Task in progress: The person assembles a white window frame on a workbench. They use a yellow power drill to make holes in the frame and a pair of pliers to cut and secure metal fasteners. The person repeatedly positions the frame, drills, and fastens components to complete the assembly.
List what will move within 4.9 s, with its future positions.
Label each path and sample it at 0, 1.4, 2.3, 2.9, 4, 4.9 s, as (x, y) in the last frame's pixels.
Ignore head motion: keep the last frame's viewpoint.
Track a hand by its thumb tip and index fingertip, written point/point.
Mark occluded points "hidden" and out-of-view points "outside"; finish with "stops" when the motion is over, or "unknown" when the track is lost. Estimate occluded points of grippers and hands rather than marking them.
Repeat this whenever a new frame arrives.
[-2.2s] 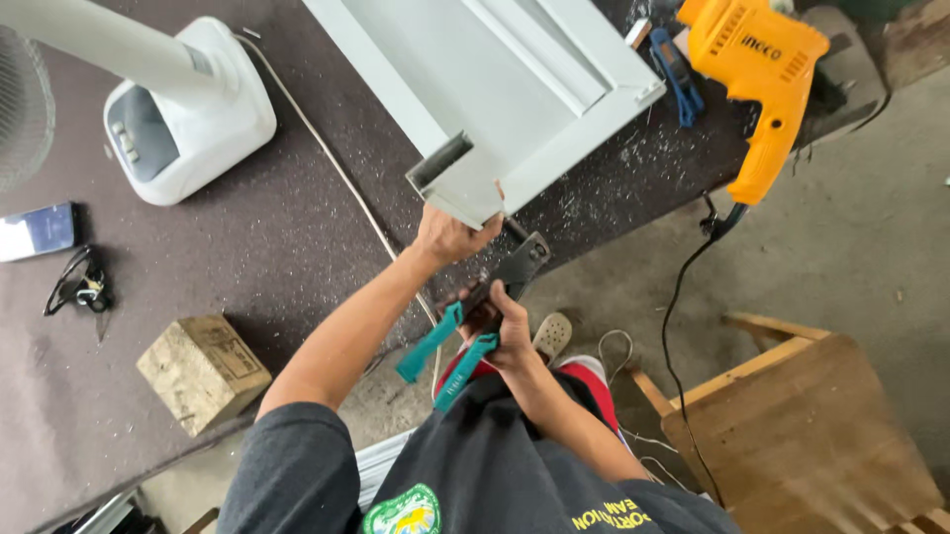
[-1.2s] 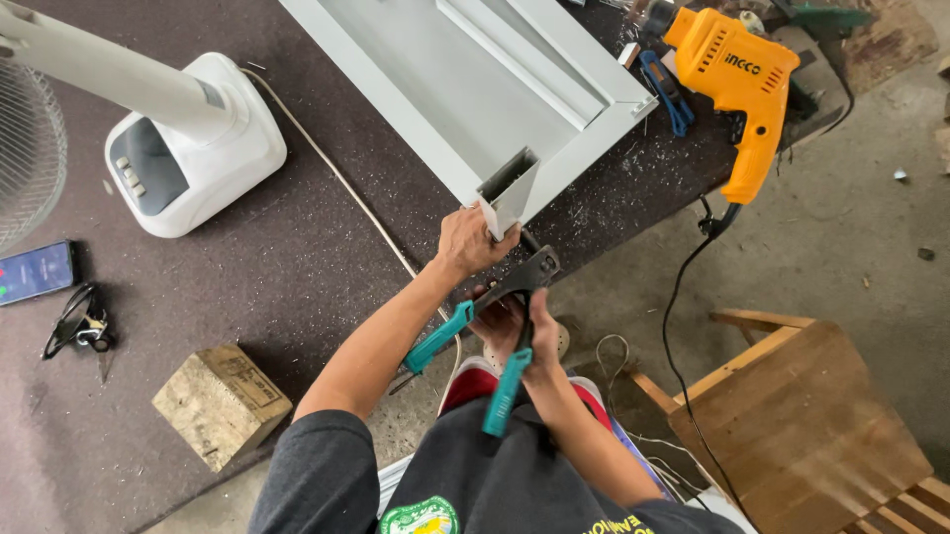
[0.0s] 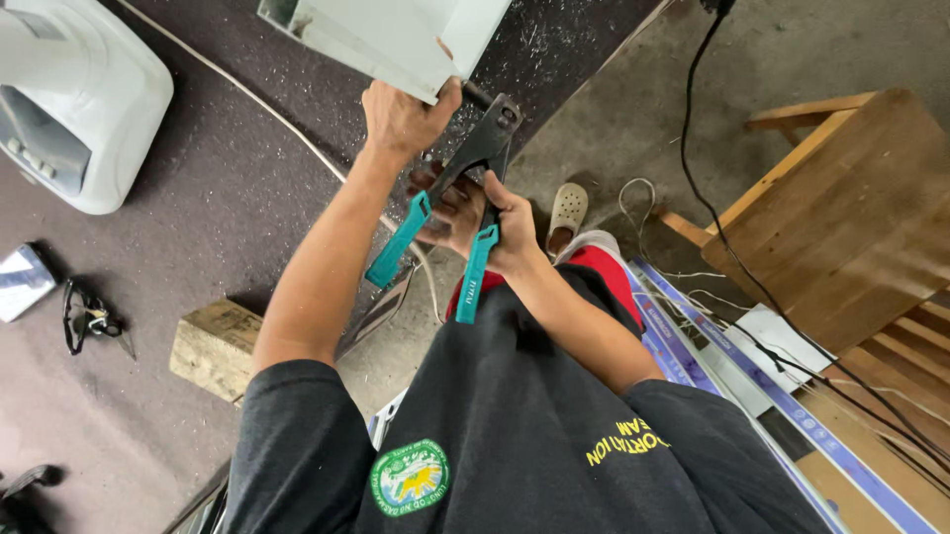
hand riveter with teal handles: (465, 185) (479, 171) (472, 177) (475, 175) (488, 165) (490, 182)
left hand: (457, 80)/(450, 56) (462, 68)/(458, 45) (463, 68)/(460, 51) (467, 70)/(460, 54) (463, 69)/(455, 54) (468, 63)/(459, 48)
right hand: (490, 167)/(441, 172) (499, 231)/(484, 231) (431, 204)/(407, 209) (497, 196)/(419, 207) (502, 213)/(473, 258) (458, 213)/(440, 217)

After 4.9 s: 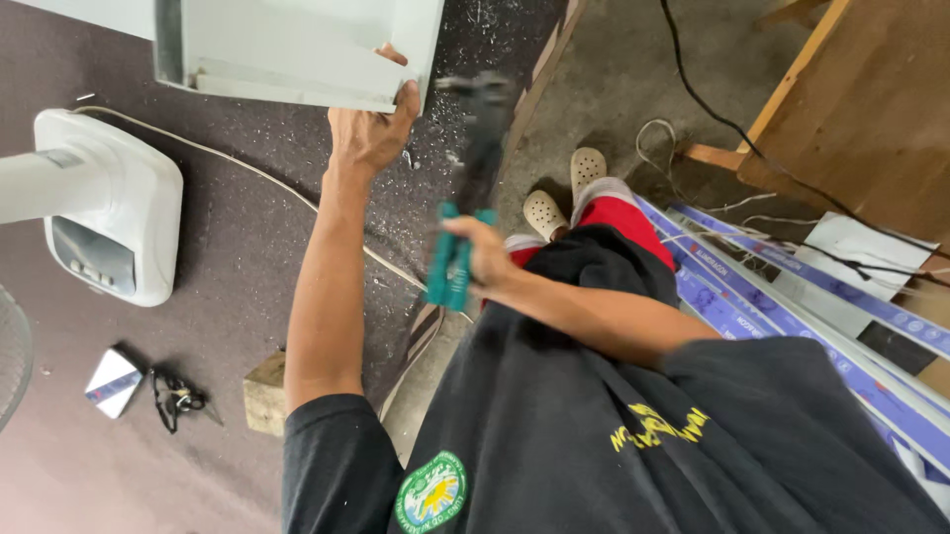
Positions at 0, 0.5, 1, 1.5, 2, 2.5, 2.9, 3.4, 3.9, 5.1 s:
hand riveter with teal handles: (471, 185) (799, 138) outside outside outside stops
yellow power drill: hidden hidden outside outside outside outside (566, 137) (540, 158) (549, 150) (530, 156)
left hand: (412, 81)/(400, 68) (439, 89)/(408, 58) (419, 66)/(358, 70) (436, 99)/(411, 95) (388, 47)/(340, 1) (368, 59)/(382, 32) (352, 56)/(374, 33) (345, 72)/(366, 39) (343, 77)/(355, 42) (348, 66)/(372, 54)
right hand: (453, 222)/(438, 231) (769, 166)/(767, 170) outside outside outside outside (626, 213)/(629, 164) (601, 222)/(597, 182) (604, 205)/(602, 181) (596, 197)/(601, 163)

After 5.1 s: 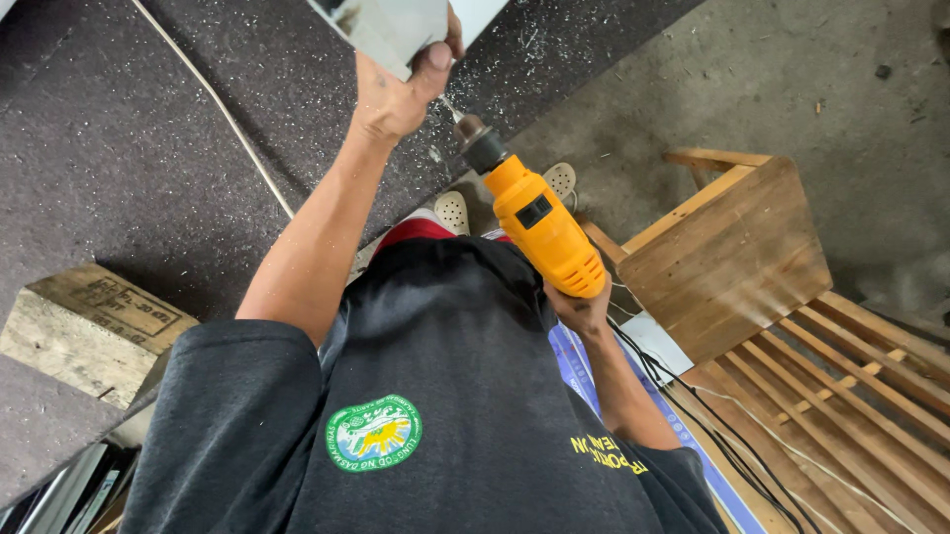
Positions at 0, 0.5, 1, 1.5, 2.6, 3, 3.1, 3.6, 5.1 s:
yellow power drill: (540, 225) (530, 219) (526, 214) (524, 214) (522, 202) (631, 210) (691, 174) outside outside
left hand: (446, 55)/(452, 50) (438, 55)/(446, 49) (439, 50)/(442, 32) (438, 47)/(443, 31) (453, 28)/(458, 18) (481, 23)/(480, 16) (483, 40)/(476, 9) (451, 109)/(414, 87) outside
right hand: (546, 275)/(562, 249) (545, 272)/(565, 235) (546, 272)/(567, 233) (546, 273)/(567, 233) (546, 267)/(560, 237) (634, 281)/(659, 244) (686, 249)/(719, 204) outside outside/(781, 29)

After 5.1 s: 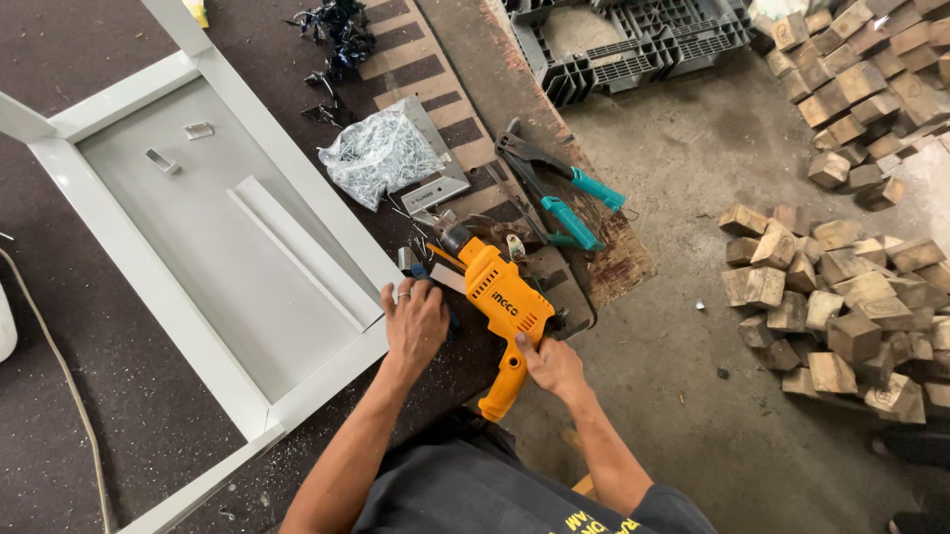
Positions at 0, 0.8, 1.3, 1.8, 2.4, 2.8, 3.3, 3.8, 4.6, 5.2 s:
hand riveter with teal handles: (557, 185) (545, 192) (536, 175) (549, 312) (490, 379) (429, 447) outside outside outside outside
yellow power drill: (505, 301) (498, 311) outside stops
small metal rivet: hidden hidden hidden hidden (300, 150) (403, 325) (358, 521) outside hidden hidden
left hand: (444, 307)/(437, 297) (508, 360)/(496, 309) (346, 163)/(345, 153) (340, 163)/(333, 155) (324, 151)/(316, 144) (379, 321)/(394, 313) (338, 510)/(357, 497) (334, 529)/(345, 529) outside/(232, 515) (263, 531)/(260, 524)
right hand: (518, 337)/(541, 368) (534, 223)/(573, 168) (542, 220)/(568, 170) (567, 350)/(556, 299) (527, 373)/(509, 361) (480, 439)/(457, 425) outside outside outside outside

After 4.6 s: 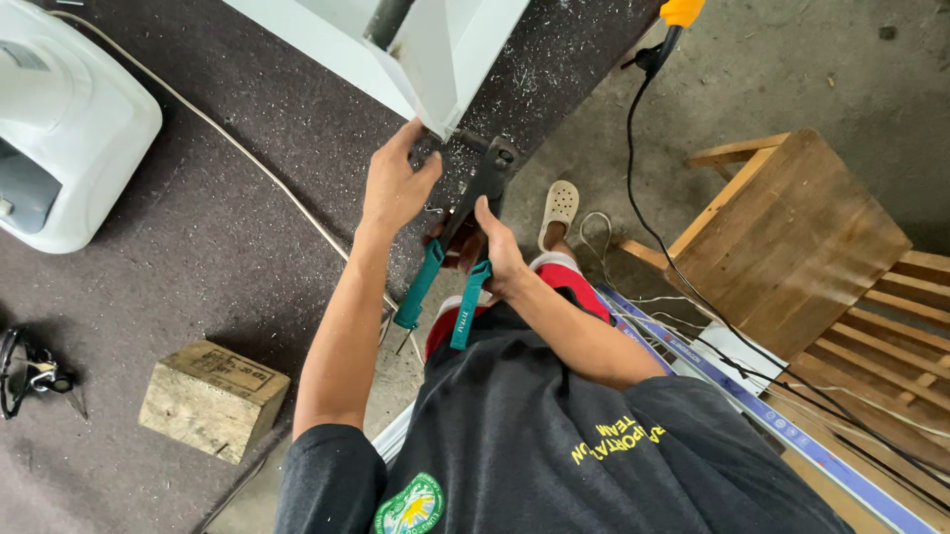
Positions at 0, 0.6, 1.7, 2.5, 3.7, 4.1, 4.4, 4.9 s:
left hand: (435, 151)/(424, 115) (463, 117)/(455, 123) (452, 103)/(447, 110) (451, 98)/(444, 108) (450, 103)/(440, 116) stops
right hand: (487, 197)/(442, 219) (454, 212)/(444, 216) (477, 178)/(447, 199) (479, 240)/(461, 240) (477, 232)/(420, 244) (469, 254)/(438, 268) (492, 239)/(480, 268) (447, 237)/(418, 241)

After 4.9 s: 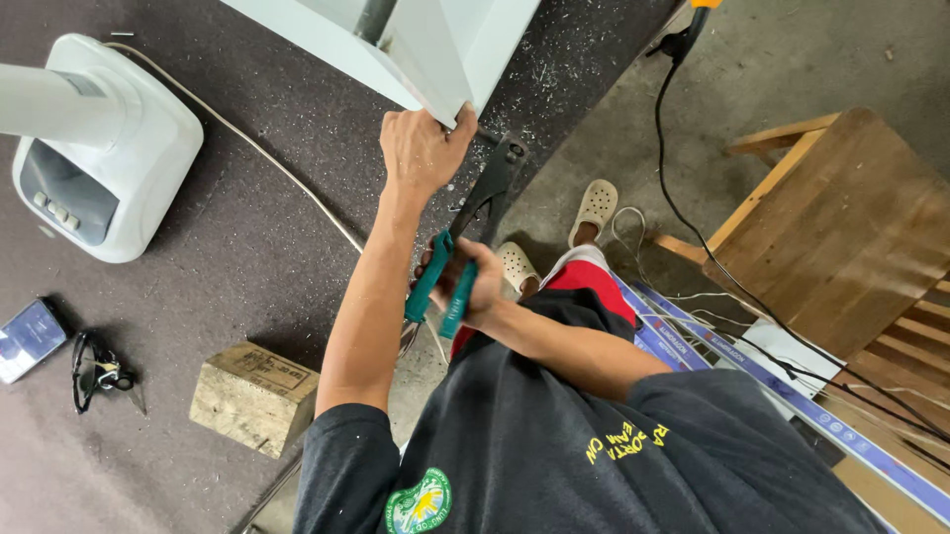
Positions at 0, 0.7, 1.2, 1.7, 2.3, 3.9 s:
hand riveter with teal handles: (465, 230) (625, 210) outside outside outside hidden
left hand: (466, 105)/(457, 117) (463, 116)/(447, 116) (449, 127)/(433, 112) (438, 138)/(418, 146) outside/(411, 1) outside
right hand: (463, 236)/(434, 240) (600, 262)/(602, 247) (891, 102)/(915, 94) outside outside outside

